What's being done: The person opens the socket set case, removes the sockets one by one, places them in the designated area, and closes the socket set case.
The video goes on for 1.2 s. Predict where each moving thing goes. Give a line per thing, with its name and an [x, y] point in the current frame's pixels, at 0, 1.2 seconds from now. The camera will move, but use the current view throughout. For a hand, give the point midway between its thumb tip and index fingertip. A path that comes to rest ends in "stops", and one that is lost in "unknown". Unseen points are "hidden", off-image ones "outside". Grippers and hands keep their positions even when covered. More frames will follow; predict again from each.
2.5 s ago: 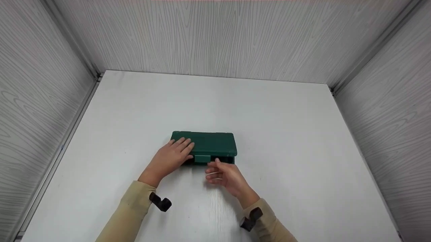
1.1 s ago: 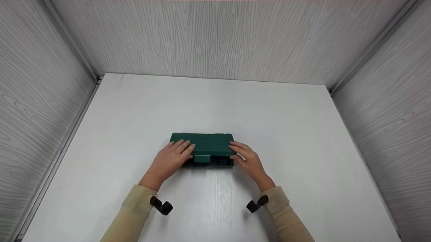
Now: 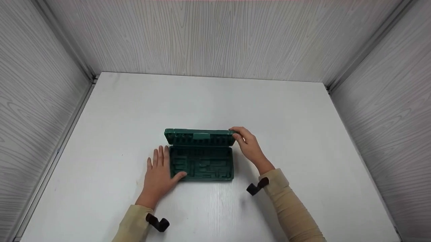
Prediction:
right hand: [228, 129] [230, 109]

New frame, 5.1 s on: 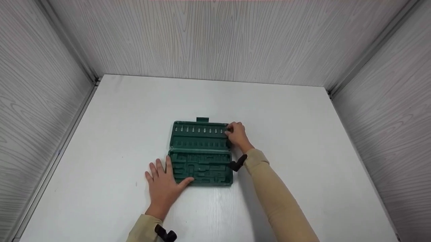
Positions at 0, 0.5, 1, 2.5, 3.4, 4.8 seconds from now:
small metal bit socket: [228, 130] [228, 129] [231, 126] [242, 147] stops
right hand: [224, 127] [224, 126] [227, 123] [240, 143] [228, 128] [219, 126]

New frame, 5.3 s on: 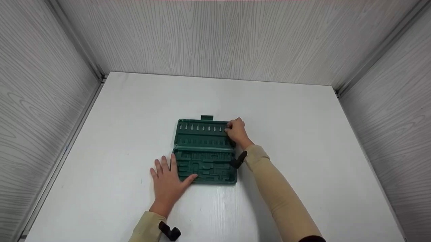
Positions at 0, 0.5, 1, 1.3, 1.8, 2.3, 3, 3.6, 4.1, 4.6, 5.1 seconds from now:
small metal bit socket: [226, 128] [228, 125] [232, 123] [239, 125] [251, 137] [253, 147] stops
right hand: [223, 125] [225, 122] [229, 120] [236, 124] [249, 135] [251, 145] [250, 145] [253, 139] [239, 129] [223, 123] [217, 123]

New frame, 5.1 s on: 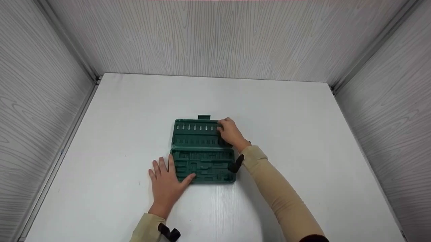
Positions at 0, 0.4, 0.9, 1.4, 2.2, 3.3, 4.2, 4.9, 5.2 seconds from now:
small metal bit socket: [218, 128] [218, 127] [218, 128] [219, 127] [224, 122] [254, 142] stops
right hand: [214, 123] [214, 123] [215, 123] [215, 123] [221, 118] [252, 139] [254, 142] [254, 135] [245, 131]

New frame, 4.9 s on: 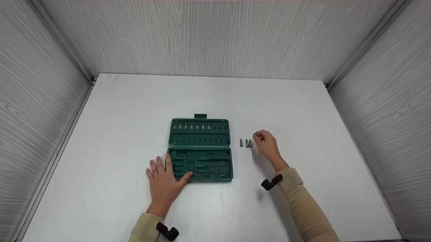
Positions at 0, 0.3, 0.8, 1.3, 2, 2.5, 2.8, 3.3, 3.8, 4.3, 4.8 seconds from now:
small metal bit socket: [209, 127] [209, 127] [209, 127] [209, 127] [209, 126] [209, 126] [209, 126] [210, 124] [214, 119] [222, 121] [235, 130]
right hand: [251, 133] [242, 130] [222, 124] [209, 120] [205, 121] [205, 121] [206, 121] [206, 121] [212, 116] [219, 118] [232, 127]

